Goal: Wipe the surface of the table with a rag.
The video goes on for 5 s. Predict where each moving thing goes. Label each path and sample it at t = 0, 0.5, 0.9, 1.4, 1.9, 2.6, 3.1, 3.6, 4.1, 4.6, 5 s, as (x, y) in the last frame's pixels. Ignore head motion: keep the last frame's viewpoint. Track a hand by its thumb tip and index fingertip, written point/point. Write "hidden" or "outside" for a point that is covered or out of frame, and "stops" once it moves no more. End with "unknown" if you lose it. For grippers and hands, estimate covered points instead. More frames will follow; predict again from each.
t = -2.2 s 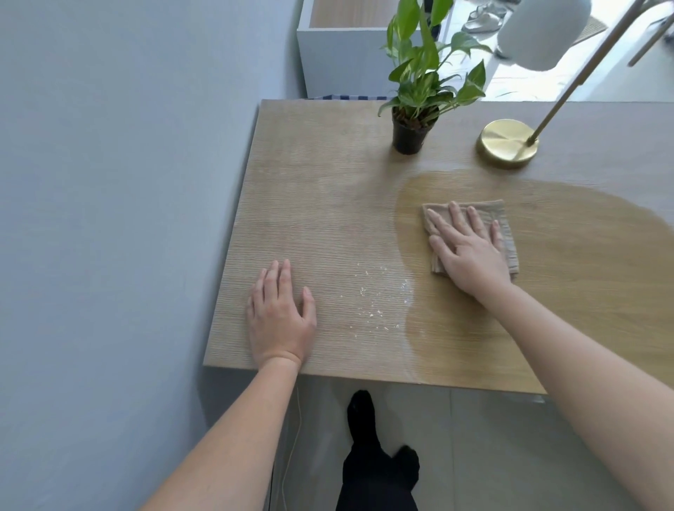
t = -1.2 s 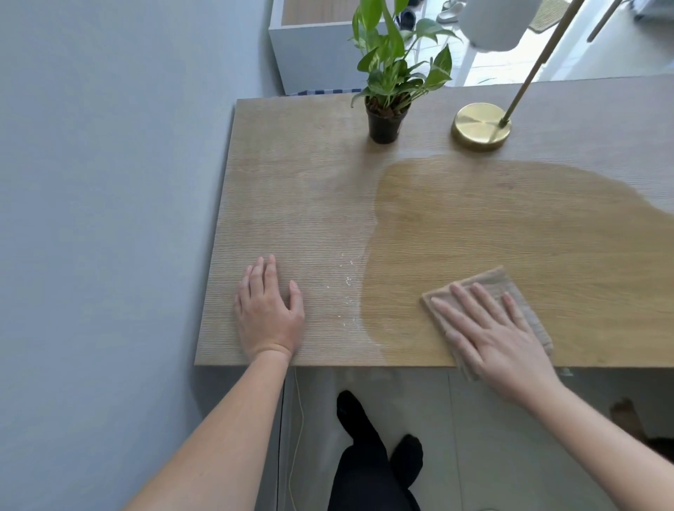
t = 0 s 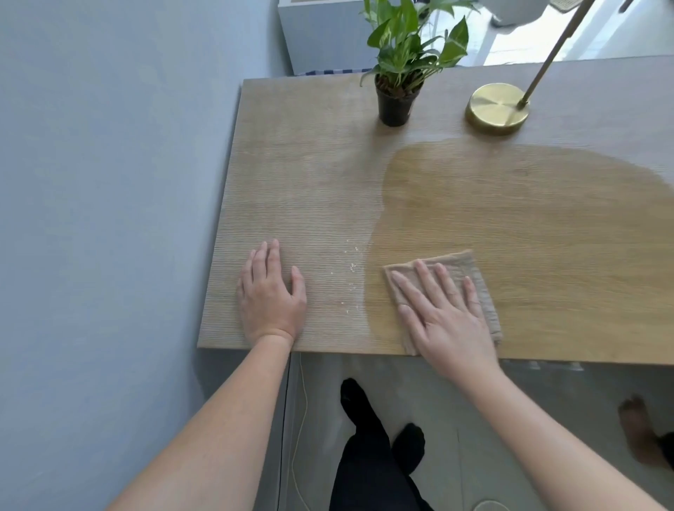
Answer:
folded beige rag: (442, 302) (456, 172) (415, 215) (388, 176) (411, 167) (406, 202) (433, 253) (370, 313) (393, 265) (435, 260) (373, 274)
right hand: (407, 304)/(404, 269) (422, 161)/(432, 140) (381, 217)/(377, 191) (353, 171)/(354, 150) (376, 162)/(380, 140) (368, 198)/(373, 173) (399, 257)/(394, 225) (334, 323)/(330, 286) (354, 260)/(364, 228) (400, 258)/(398, 227) (340, 282)/(332, 251)

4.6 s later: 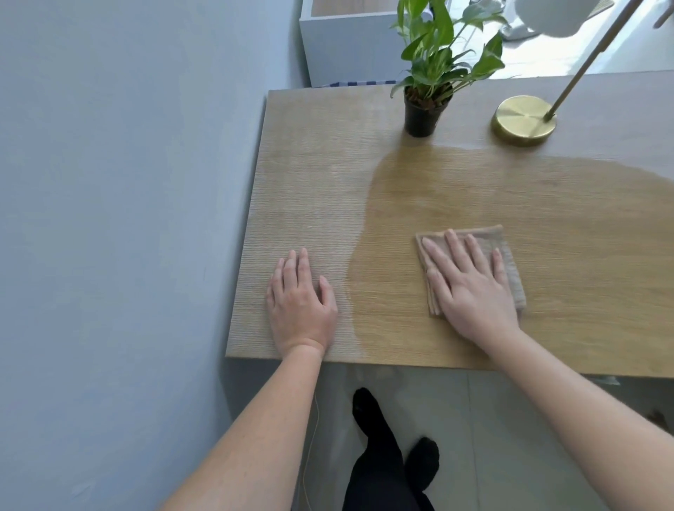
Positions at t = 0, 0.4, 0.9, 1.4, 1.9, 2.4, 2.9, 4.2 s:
folded beige rag: (470, 271) (407, 284) (399, 182) (396, 201) (394, 315) (394, 323) (395, 319) (294, 278)
left hand: (319, 278)/(298, 252) (318, 279)/(297, 253) (318, 278)/(297, 251) (316, 278)/(296, 252) (317, 278)/(299, 252) (319, 280)/(300, 253) (424, 328)/(410, 288) (322, 278)/(310, 245)
right hand: (434, 268)/(430, 237) (373, 291)/(364, 260) (366, 177)/(368, 156) (364, 198)/(367, 173) (356, 315)/(359, 278) (413, 313)/(394, 272) (462, 283)/(459, 250) (414, 237)/(417, 206)

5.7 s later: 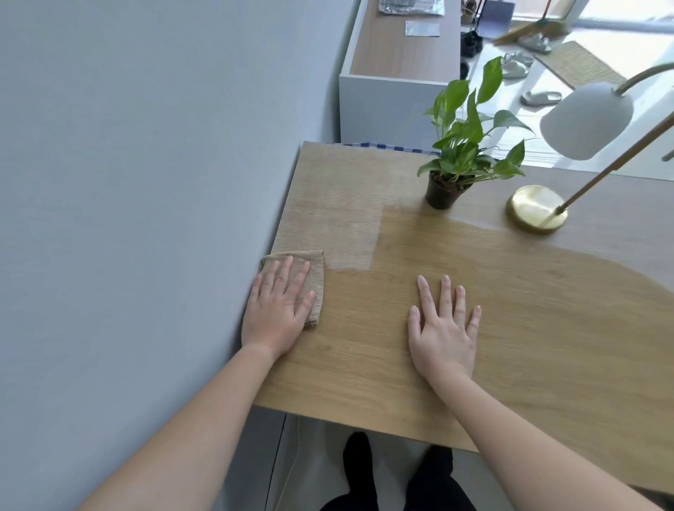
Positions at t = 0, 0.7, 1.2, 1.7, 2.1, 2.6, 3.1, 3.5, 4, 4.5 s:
folded beige rag: (290, 289) (291, 345) (294, 269) (319, 168) (321, 156) (320, 227) (340, 350) (344, 342) (368, 226) (371, 157)
left hand: (309, 292)/(302, 262) (319, 329)/(290, 300) (320, 261)/(303, 234) (336, 160)/(326, 141) (341, 146)/(332, 130) (342, 221)/(331, 196) (368, 341)/(352, 305) (372, 334)/(356, 298) (393, 219)/(380, 194) (395, 146)/(384, 132)
right hand: (417, 308)/(427, 278) (418, 307)/(425, 276) (400, 274)/(405, 245) (397, 274)/(402, 245) (398, 273)/(402, 244) (402, 270)/(405, 243) (436, 291)/(435, 262) (441, 282)/(442, 253) stops

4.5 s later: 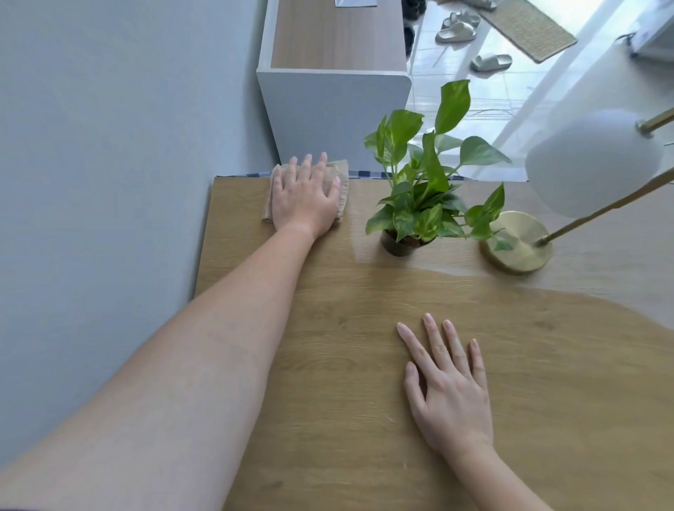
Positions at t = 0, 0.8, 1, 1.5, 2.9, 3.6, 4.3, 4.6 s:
folded beige rag: (307, 193) (327, 294) (328, 286) (334, 202) outside (419, 489) outside outside
left hand: (335, 179)/(320, 156) (359, 287)/(350, 251) (359, 276)/(351, 242) (366, 194)/(361, 165) outside/(289, 469) (460, 481)/(439, 428) (363, 497)/(349, 452) (380, 499)/(367, 448)
right hand: (412, 367)/(408, 325) (414, 370)/(408, 327) (413, 369)/(408, 327) (414, 368)/(409, 325) (480, 443)/(468, 400) (572, 497)/(569, 451) outside outside

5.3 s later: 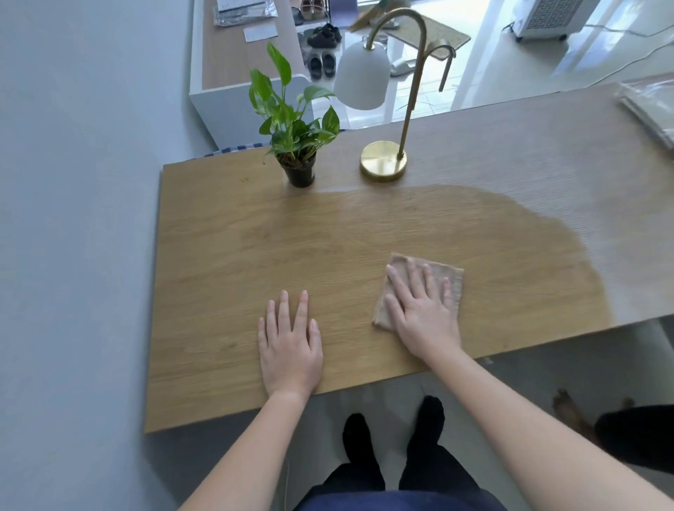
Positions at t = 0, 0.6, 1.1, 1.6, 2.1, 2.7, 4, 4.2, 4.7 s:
folded beige rag: (419, 296) (467, 278) (612, 303) (618, 267) (565, 174) (518, 110) (634, 279) (630, 257) (587, 154)
left hand: (312, 321)/(299, 292) (359, 295)/(345, 268) (417, 237)/(404, 213) (420, 233)/(404, 210) (420, 232)/(406, 208) (415, 232)/(403, 205) (423, 230)/(406, 207) stops
right hand: (391, 294)/(394, 264) (437, 275)/(443, 248) (580, 305)/(579, 274) (587, 264)/(587, 237) (540, 173)/(535, 150) (495, 105)/(493, 93) (608, 286)/(595, 255) (604, 262)/(591, 233) (564, 156)/(553, 137)

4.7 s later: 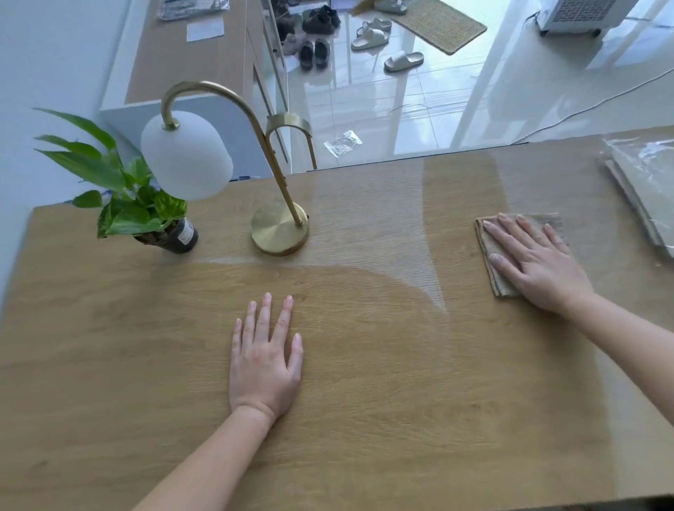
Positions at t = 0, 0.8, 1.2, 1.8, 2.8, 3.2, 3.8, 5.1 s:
folded beige rag: (524, 255) (504, 194) (495, 314) (448, 358) (410, 174) (401, 247) (398, 375) (365, 189)
left hand: (295, 336)/(286, 298) (294, 333)/(285, 296) (293, 336)/(284, 298) (294, 336)/(283, 299) (293, 331)/(283, 294) (293, 331)/(284, 295) (268, 337)/(261, 299) (268, 323)/(261, 286)
right hand: (495, 254)/(489, 221) (470, 190)/(473, 165) (457, 309)/(462, 272) (413, 353)/(413, 314) (379, 167)/(385, 148) (370, 245)/(372, 214) (364, 371)/(365, 331) (333, 187)/(340, 162)

